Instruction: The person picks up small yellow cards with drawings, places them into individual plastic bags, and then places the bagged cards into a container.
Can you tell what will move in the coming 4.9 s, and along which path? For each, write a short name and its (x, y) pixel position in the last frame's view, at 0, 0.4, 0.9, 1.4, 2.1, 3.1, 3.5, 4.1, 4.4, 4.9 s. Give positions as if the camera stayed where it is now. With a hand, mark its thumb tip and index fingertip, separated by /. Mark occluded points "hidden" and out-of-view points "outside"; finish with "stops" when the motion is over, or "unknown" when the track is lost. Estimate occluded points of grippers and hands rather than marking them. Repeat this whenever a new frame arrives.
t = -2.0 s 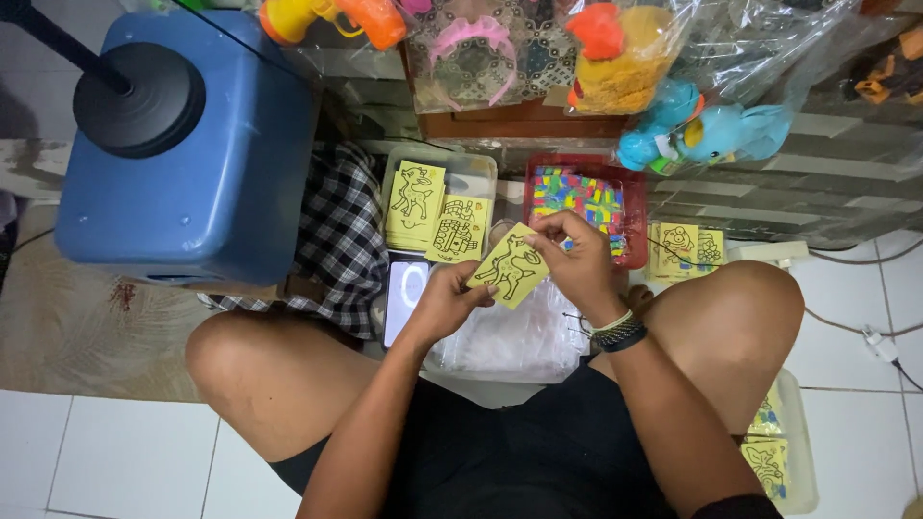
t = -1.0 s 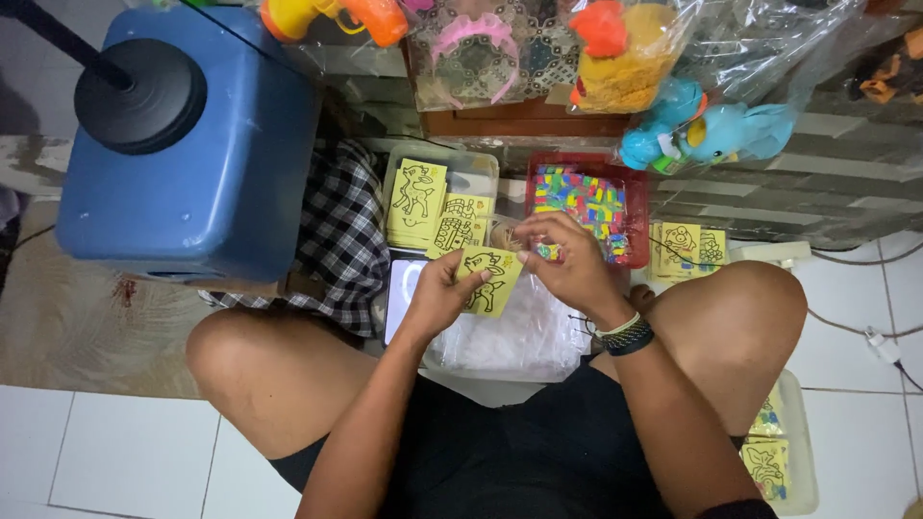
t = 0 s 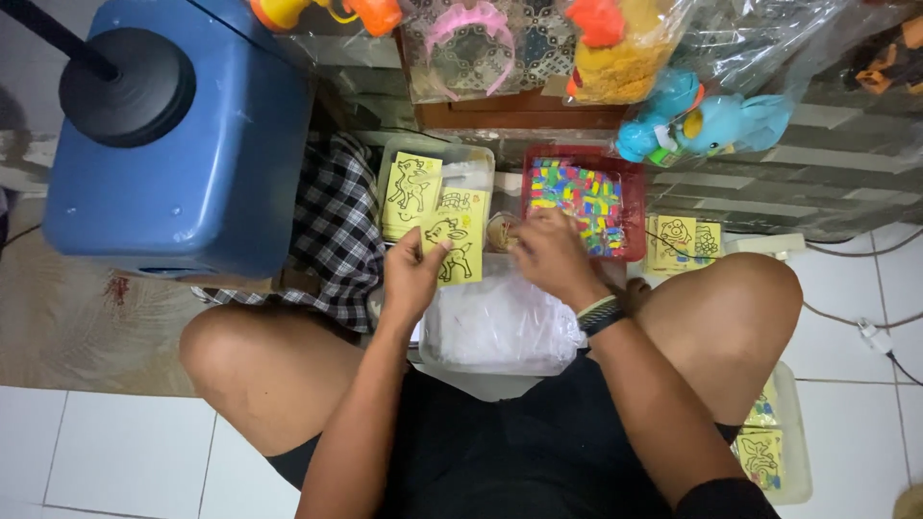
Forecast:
yellow card with deer drawing: (453, 248) (464, 254) (465, 256) (468, 258) (470, 258) (471, 260) (486, 273) (492, 278) stops
clear plastic bag: (456, 235) (466, 241) (467, 242) (469, 245) (471, 245) (474, 247) (491, 260) (497, 265) stops
thin wooden stick: hidden hidden hidden hidden hidden (538, 204) (529, 215) (512, 238) (510, 237) (505, 245)
left hand: (449, 246)/(445, 241) (456, 253)/(455, 244) (459, 254)/(458, 245) (459, 254)/(457, 245) (462, 256)/(460, 249) (462, 259)/(457, 258) (481, 273)/(466, 276) (488, 279)/(476, 278) stops
right hand: (515, 250)/(511, 237) (516, 256)/(508, 251) (510, 253)/(509, 248) (515, 243)/(512, 243) (510, 248)/(507, 248) (548, 203)/(545, 199) (552, 206)/(554, 203) (521, 227)/(524, 216) (522, 225)/(524, 215) (509, 234)/(511, 221)

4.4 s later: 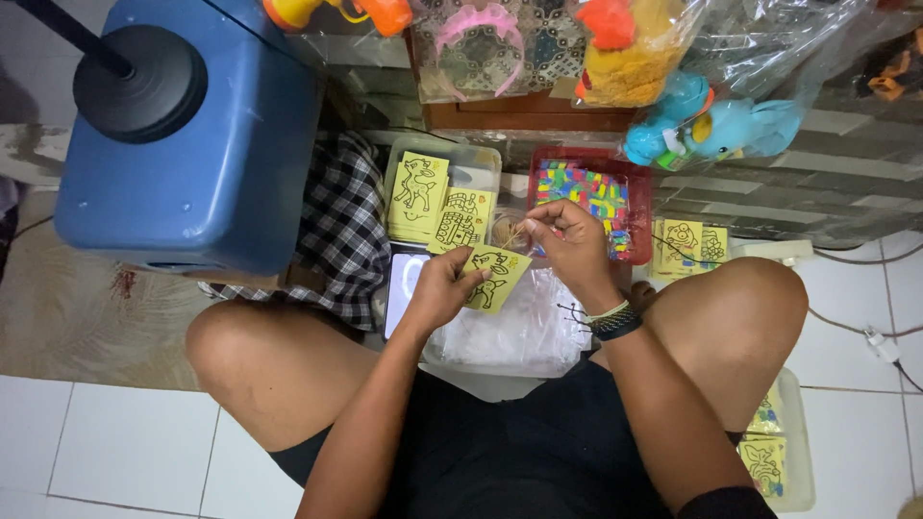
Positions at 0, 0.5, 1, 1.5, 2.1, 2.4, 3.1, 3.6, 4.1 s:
yellow card with deer drawing: (493, 278) (493, 280) (493, 285) (492, 285) (480, 272) (477, 266) (474, 262) (478, 261) (489, 272)
clear plastic bag: (498, 265) (497, 267) (497, 272) (496, 272) (483, 259) (479, 253) (475, 249) (481, 249) (493, 259)
small multicolored packet: hidden hidden hidden hidden hidden hidden hidden (581, 203) (514, 221)
left hand: (487, 280)/(484, 273) (493, 281)/(484, 277) (493, 281)/(487, 278) (491, 280)/(485, 279) (472, 265)/(469, 260) (471, 261)/(470, 257) (469, 259)/(467, 250) (471, 257)/(467, 255) (481, 268)/(475, 265)
right hand: (524, 224)/(526, 214) (511, 234)/(513, 221) (505, 244)/(505, 233) (501, 247)/(498, 246) (565, 200)/(561, 187) (555, 248)/(582, 220) (583, 223)/(587, 223) (594, 191)/(601, 185) (530, 215)/(531, 208)

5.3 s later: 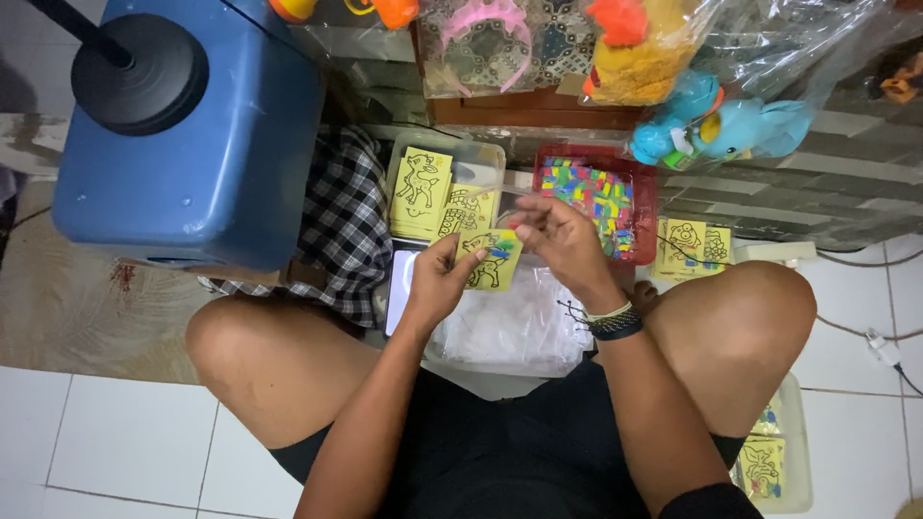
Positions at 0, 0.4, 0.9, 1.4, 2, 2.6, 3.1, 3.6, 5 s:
small multicolored packet: (500, 251) (509, 253) (497, 277) (491, 282) (491, 276) (489, 286) stops
left hand: (480, 257)/(477, 254) (494, 263)/(492, 246) (483, 253)/(489, 246) (472, 248)/(480, 246) (471, 247)/(447, 200) (483, 254)/(487, 234) (470, 247)/(474, 227) (475, 248)/(475, 227) (462, 247)/(465, 240)
right hand: (516, 228)/(520, 199) (523, 223)/(506, 227) (516, 229)/(503, 221) (516, 233)/(510, 248) (519, 219)/(508, 239) (516, 221)/(505, 236) (508, 234)/(509, 196) (510, 238)/(504, 220) (506, 238)/(507, 235)

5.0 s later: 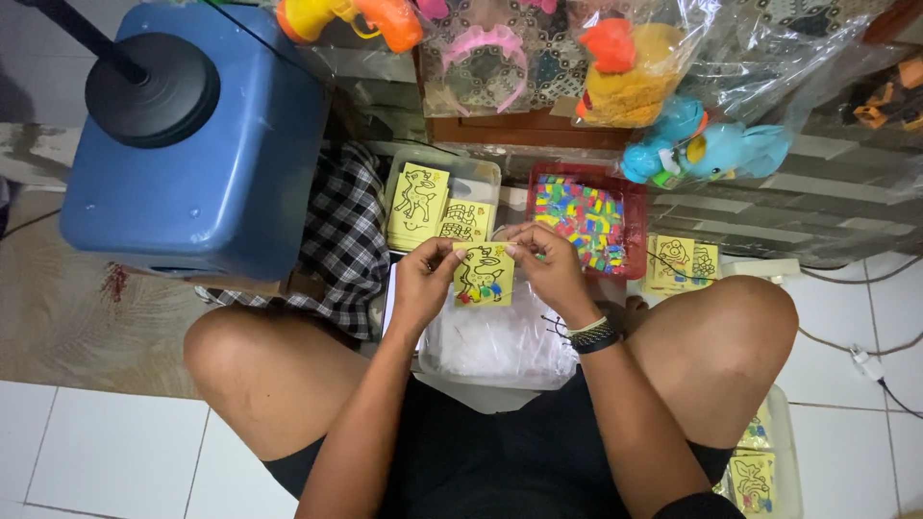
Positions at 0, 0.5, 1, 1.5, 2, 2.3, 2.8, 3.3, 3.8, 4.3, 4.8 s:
yellow card with deer drawing: (483, 274) (489, 273) (484, 267) (490, 262) (487, 252) (493, 248) (589, 229) (873, 356) (695, 451) (658, 424) (652, 413)
clear plastic bag: (483, 271) (489, 270) (484, 267) (490, 262) (487, 252) (493, 248) (589, 229) (873, 356) (695, 451) (658, 424) (652, 413)
small multicolored packet: (480, 291) (486, 293) (485, 288) (489, 285) (488, 275) (494, 273) (582, 258) (833, 365) hidden hidden hidden
left hand: (460, 257)/(463, 249) (470, 264)/(467, 259) (456, 251)/(457, 242) (465, 261)/(467, 259) (462, 263)/(464, 239) (464, 264)/(463, 238) (468, 291)/(464, 273) (470, 322)/(475, 296) (478, 321)/(483, 300) (486, 323)/(488, 305) (487, 324)/(491, 308)
right hand: (503, 248)/(505, 245) (514, 243)/(512, 237) (507, 251)/(510, 244) (513, 244)/(519, 239) (512, 244)/(514, 238) (521, 236)/(522, 234) (626, 224)/(628, 223) (898, 381)/(906, 383) (716, 462)/(714, 460) (678, 433)/(674, 429) (661, 426)/(665, 414)

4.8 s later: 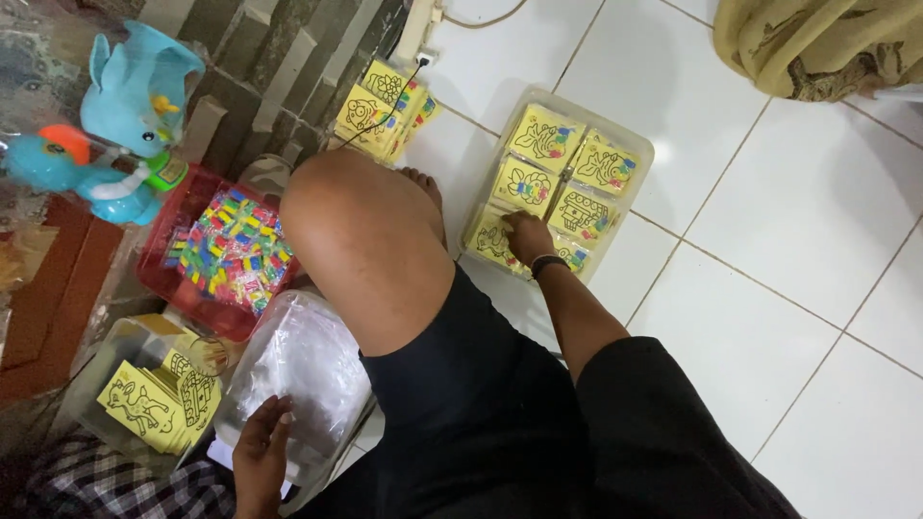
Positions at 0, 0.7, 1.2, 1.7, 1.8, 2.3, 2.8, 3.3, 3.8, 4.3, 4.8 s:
clear plastic bag: hidden hidden hidden hidden hidden hidden (248, 426) (204, 446) (192, 458) (163, 451) (158, 451)
left hand: (286, 423)/(280, 402) (277, 422)/(271, 400) (273, 449)/(258, 440) (281, 428)/(280, 425) (282, 428)/(278, 425) (297, 434)/(284, 416) (237, 447)/(223, 449) (209, 455)/(200, 460) (224, 451)/(192, 437) (203, 455)/(191, 444) (190, 459)/(185, 445)
right hand: (510, 233)/(504, 219) (479, 270)/(477, 265) (515, 192)/(483, 193) (88, 460)/(52, 459) (149, 474)/(141, 470) (279, 377)/(281, 353) (256, 396)/(262, 395) (201, 439)/(167, 413) (187, 440)/(171, 442) (164, 446)/(123, 432) (170, 459)/(138, 454)

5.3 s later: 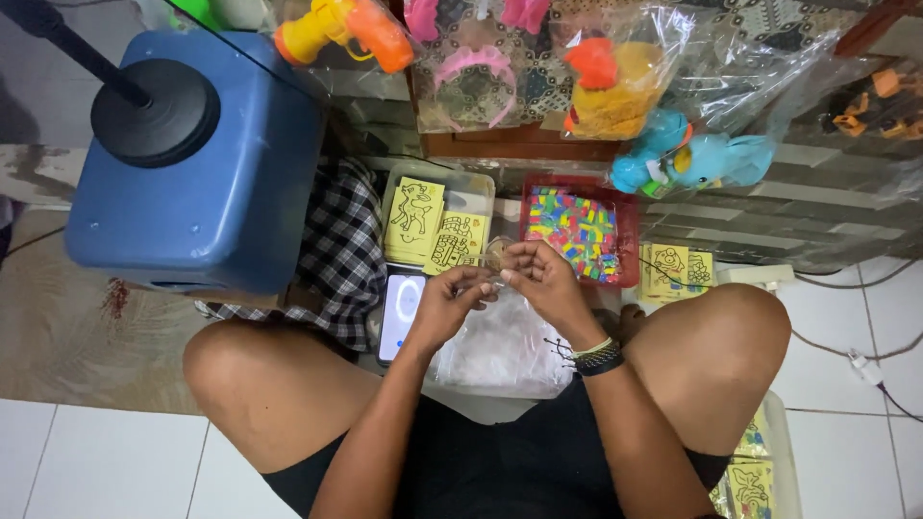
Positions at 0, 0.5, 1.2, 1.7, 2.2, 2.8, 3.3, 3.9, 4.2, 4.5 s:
clear plastic bag: (493, 265) (495, 267) (407, 227) (403, 226) (401, 222) (407, 231) (459, 256) (473, 256) (474, 267) (479, 271)
yellow card with tank drawing: (456, 242) (456, 242) (456, 242) (455, 230) (454, 238) (458, 263) (520, 206) (523, 189) (536, 216) (536, 214)
left hand: (489, 289)/(490, 272) (483, 286)/(485, 274) (413, 245)/(411, 235) (415, 245)/(412, 235) (414, 243)/(411, 234) (409, 240)/(405, 231) (463, 263)/(461, 253) (471, 270)/(470, 258) (472, 275)/(471, 264) (479, 284)/(478, 272)
right hand: (502, 275)/(510, 248) (514, 259)/(518, 238) (455, 264)/(459, 254) (449, 257)/(454, 259) (451, 275)/(464, 276) (477, 257)/(476, 260) (542, 227)/(534, 215) (558, 221)/(551, 227) (561, 215)/(573, 175) (568, 210)/(572, 193)

